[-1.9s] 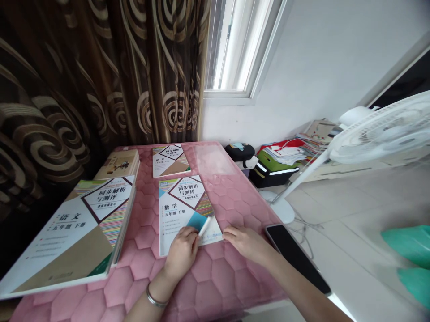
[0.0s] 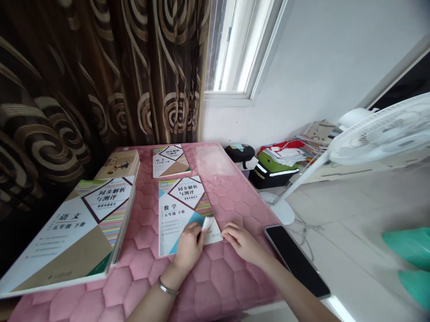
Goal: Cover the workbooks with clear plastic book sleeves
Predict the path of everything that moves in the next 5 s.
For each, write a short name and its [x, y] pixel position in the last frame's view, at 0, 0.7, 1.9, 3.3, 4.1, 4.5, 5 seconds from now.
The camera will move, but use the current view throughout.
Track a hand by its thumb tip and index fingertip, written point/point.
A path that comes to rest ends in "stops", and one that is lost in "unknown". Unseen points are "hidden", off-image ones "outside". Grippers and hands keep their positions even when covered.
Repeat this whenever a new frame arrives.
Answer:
right hand: [225, 231]/[223, 240] [227, 234]/[227, 243] [230, 234]/[224, 239] [224, 227]/[219, 233] [220, 215]/[215, 222] [227, 235]/[227, 244] [228, 234]/[226, 242]

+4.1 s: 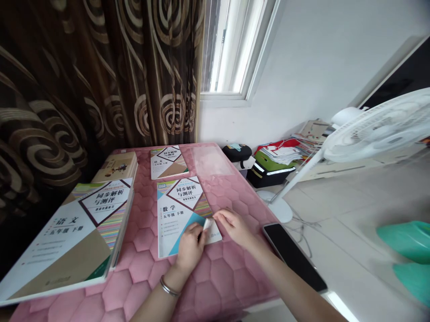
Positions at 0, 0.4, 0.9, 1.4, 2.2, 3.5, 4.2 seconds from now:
left hand: [205, 228]/[206, 238] [206, 230]/[207, 237] [207, 230]/[207, 238] [207, 231]/[208, 237] [210, 234]/[211, 236] [176, 267]/[177, 242] [159, 249]/[164, 240]
right hand: [218, 214]/[214, 222] [226, 234]/[226, 244] [226, 233]/[224, 242] [223, 235]/[221, 240] [221, 225]/[214, 226] [219, 251]/[210, 239] [208, 233]/[208, 234]

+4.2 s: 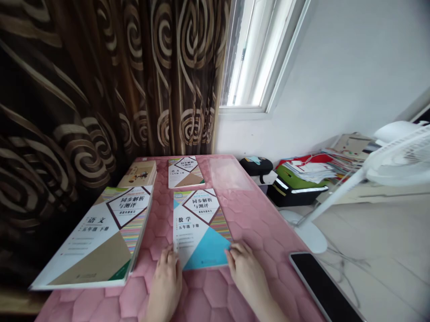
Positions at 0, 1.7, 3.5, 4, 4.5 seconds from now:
blue and white math workbook: [200, 225] [141, 234] [112, 217] stops
left hand: [174, 260]/[179, 251] [114, 214]/[116, 205] [189, 231]/[191, 221] [188, 229]/[188, 218] [186, 227]/[187, 219]

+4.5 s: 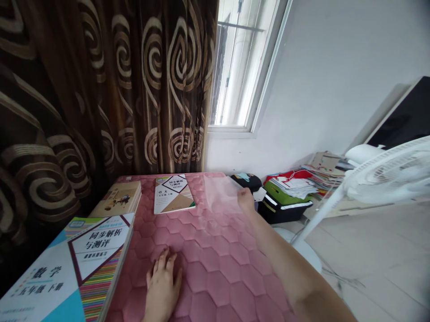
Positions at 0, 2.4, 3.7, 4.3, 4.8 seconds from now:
clear plastic book sleeve: [222, 194] [209, 285] [203, 282] [195, 235] [219, 271]
left hand: [174, 271]/[176, 257] [142, 265]/[141, 254] outside/[142, 296] [142, 309]/[117, 277] [141, 248]/[143, 254]

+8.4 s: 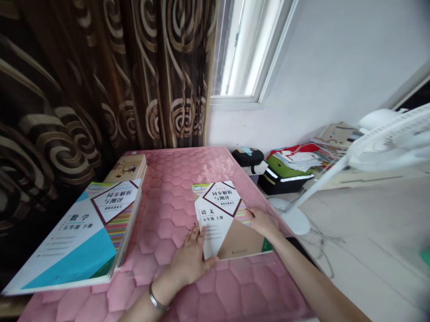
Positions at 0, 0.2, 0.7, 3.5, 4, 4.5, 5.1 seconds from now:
tan and white Chinese workbook: [226, 219] [228, 220] [229, 223] [203, 241] [203, 241] [199, 240] [200, 243]
clear plastic book sleeve: [178, 234] [178, 234] [178, 234] [190, 185] [194, 185] [193, 199] [193, 199]
left hand: [214, 257]/[205, 226] [214, 266]/[208, 232] [213, 264]/[209, 235] [181, 162]/[185, 163] [192, 171]/[188, 166] [206, 234]/[210, 222] [185, 292]/[191, 249]

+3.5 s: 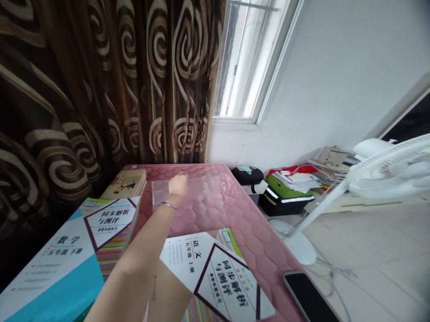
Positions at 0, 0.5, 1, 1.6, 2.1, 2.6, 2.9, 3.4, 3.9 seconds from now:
tan and white Chinese workbook: [202, 279] [202, 279] [200, 272] [201, 277] [201, 281] [199, 287] [201, 286] [198, 270] [197, 271]
clear plastic book sleeve: [191, 206] [194, 205] [194, 222] [194, 222] [194, 222] [194, 222] [194, 222] [194, 222] [183, 208]
left hand: [183, 180]/[187, 181] [193, 189]/[189, 184] [208, 266]/[211, 250] outside/[191, 284] [181, 321]/[180, 300] [164, 276]/[162, 271] [165, 239]/[160, 233] [161, 227]/[159, 224] [156, 221]/[152, 215]

